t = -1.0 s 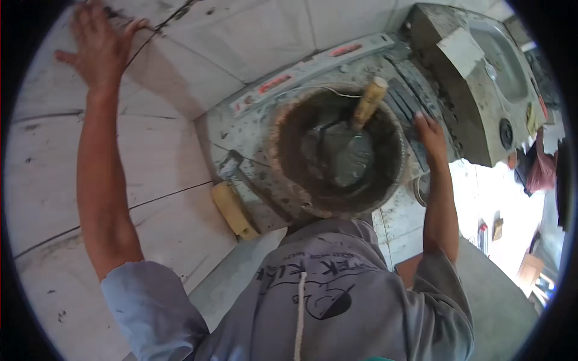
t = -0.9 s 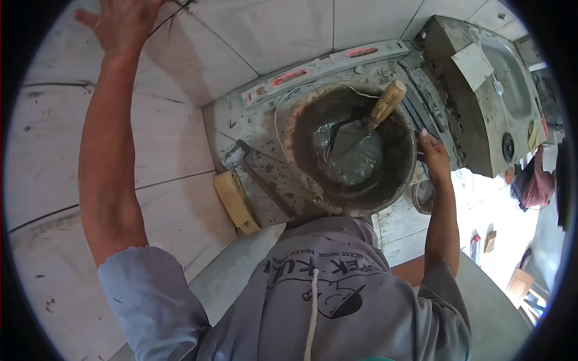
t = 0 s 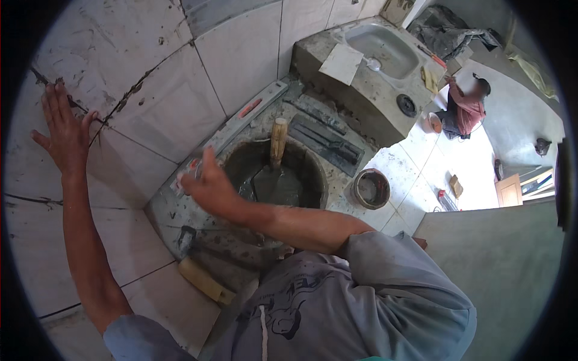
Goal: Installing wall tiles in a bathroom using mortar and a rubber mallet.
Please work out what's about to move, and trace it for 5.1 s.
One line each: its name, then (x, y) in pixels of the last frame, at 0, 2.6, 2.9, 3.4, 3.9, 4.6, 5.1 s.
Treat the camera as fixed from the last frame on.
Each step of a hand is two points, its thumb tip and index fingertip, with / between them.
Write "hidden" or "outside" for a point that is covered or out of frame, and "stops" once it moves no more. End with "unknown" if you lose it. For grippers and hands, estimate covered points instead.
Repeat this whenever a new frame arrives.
mortar bucket: (274, 188) (247, 159) stops
long thin stick: (192, 224) (192, 224) (200, 227) (200, 230) (226, 211) (183, 188) (147, 171)
left hand: (96, 101)/(65, 79) (82, 107)/(59, 81) (95, 108)/(63, 71) (86, 107)/(60, 81) (91, 138)/(67, 140) (122, 185)/(130, 174) (113, 188)/(120, 175)
right hand: (184, 176)/(197, 163) (213, 102)/(227, 96) (238, 244)/(233, 237) (236, 235)/(234, 232) (270, 233)/(261, 227) (230, 213)/(235, 211) (199, 195)/(202, 201)

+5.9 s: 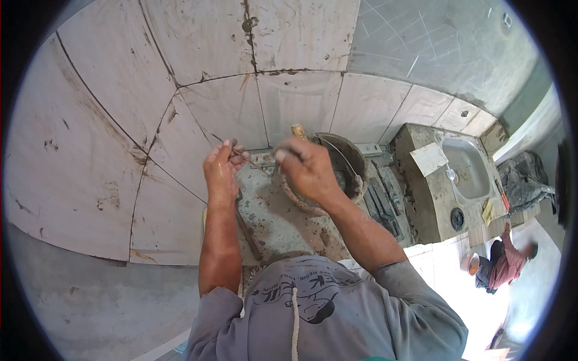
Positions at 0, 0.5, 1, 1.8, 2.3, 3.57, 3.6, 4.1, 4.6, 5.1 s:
long thin stick: (237, 152) (267, 162) (268, 194) (270, 194) (279, 187) (280, 192) (280, 194) (291, 178) outside outside
short stick piece: hidden hidden hidden hidden hidden hidden hidden (333, 130) (339, 87) (336, 77)
left hand: (226, 140)/(233, 141) (257, 161)/(256, 159) (269, 158)/(271, 162) (272, 155)/(273, 161) (269, 156)/(268, 156) (282, 169)/(279, 177) (284, 171)/(280, 179) (284, 150)/(281, 158) outside (379, 11)/(378, 5)
right hand: (280, 157)/(277, 155) (289, 137)/(285, 140) (273, 148)/(276, 149) (281, 161)/(279, 153) (277, 139)/(278, 152) (300, 175)/(297, 166) (301, 176)/(298, 167) (344, 145)/(342, 139) (337, 90)/(333, 95) (333, 81)/(330, 88)

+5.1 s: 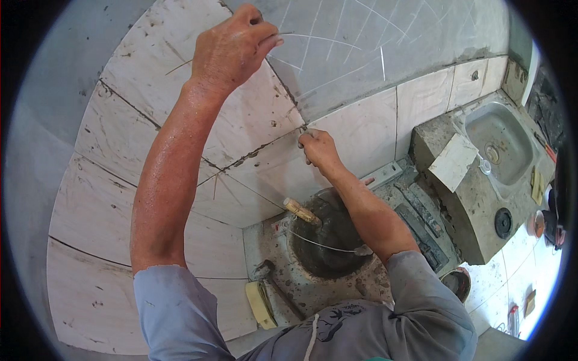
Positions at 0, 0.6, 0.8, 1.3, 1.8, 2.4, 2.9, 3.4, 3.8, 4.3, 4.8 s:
long thin stick: (188, 62) (194, 52) (195, 48) (194, 44) (198, 37) (180, 64) (167, 89) (163, 94) (223, 189) (285, 265) (280, 287)
left hand: (279, 38)/(274, 31) (275, 54)/(260, 48) (277, 53)/(259, 45) (277, 58)/(259, 46) (280, 54)/(260, 44) (230, 17)/(220, 7) (212, 41)/(195, 21) (209, 40)/(193, 22) (194, 56)/(176, 37) (265, 226)/(259, 227) (262, 258)/(262, 255)
right hand: (301, 138)/(302, 147) (303, 137)/(303, 145) (304, 136)/(303, 142) (304, 137)/(305, 145) (306, 135)/(306, 143) (303, 137)/(304, 144) (300, 136)/(301, 144) (299, 135)/(300, 146) (309, 134)/(305, 148) (256, 220)/(249, 208) (274, 240)/(274, 233)

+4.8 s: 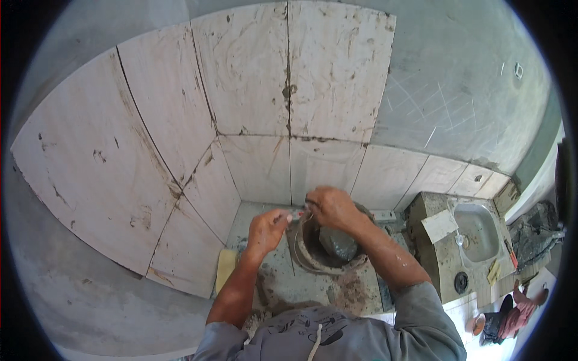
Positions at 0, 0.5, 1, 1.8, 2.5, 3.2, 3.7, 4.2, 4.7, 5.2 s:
left hand: (289, 217)/(286, 217) (287, 197)/(289, 196) (286, 205)/(288, 204) (295, 210)/(297, 211) (292, 209)/(290, 207) (293, 209)/(292, 207) (286, 206)/(284, 203) (289, 202)/(287, 200) (282, 200)/(283, 202) (264, 203)/(264, 205)
right hand: (312, 205)/(314, 201) (292, 188)/(292, 187) (293, 190)/(302, 188) (301, 190)/(308, 186) (303, 212)/(302, 207) (304, 210)/(306, 203) (305, 201)/(306, 197) (297, 198)/(301, 195) (291, 204)/(293, 203) (277, 242)/(278, 237)

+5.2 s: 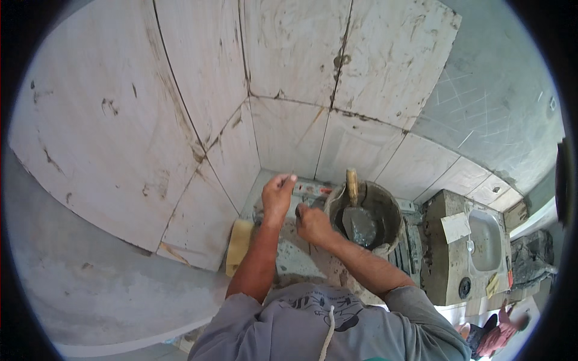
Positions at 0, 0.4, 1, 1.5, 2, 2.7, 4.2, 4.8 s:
short stick piece: hidden hidden hidden (318, 180) (358, 147) (361, 160) (359, 122) (357, 121)
left hand: (293, 177)/(291, 179) (294, 183)/(292, 184) (306, 190)/(306, 190) (310, 174)/(309, 175) (287, 66)/(275, 52) (273, 41)/(245, 33) outside outside
right hand: (300, 220)/(301, 214) (301, 205)/(305, 201) (310, 196)/(316, 193) (320, 186)/(324, 184) (358, 156)/(359, 157) (362, 163)/(364, 162) (357, 124)/(354, 127) (355, 122)/(353, 124)

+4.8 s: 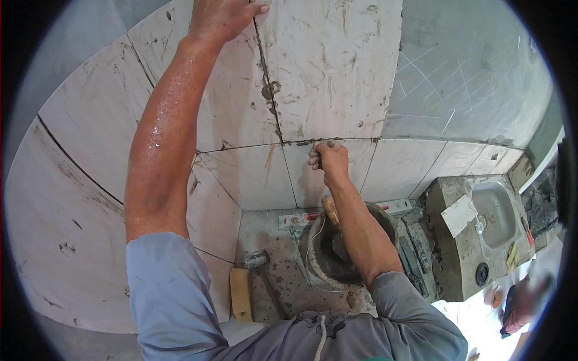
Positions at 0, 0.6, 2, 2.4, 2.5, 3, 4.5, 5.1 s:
rubber mallet: (266, 280) (266, 280) (266, 280) (266, 280) (266, 280) (263, 281) (310, 154) (305, 167)
right hand: (317, 144)/(316, 147) (316, 144)/(314, 150) (296, 199)/(296, 201) (292, 225)/(295, 217) (300, 228)/(302, 219) (268, 292)/(270, 284) (317, 165)/(328, 159) (314, 174)/(327, 168)

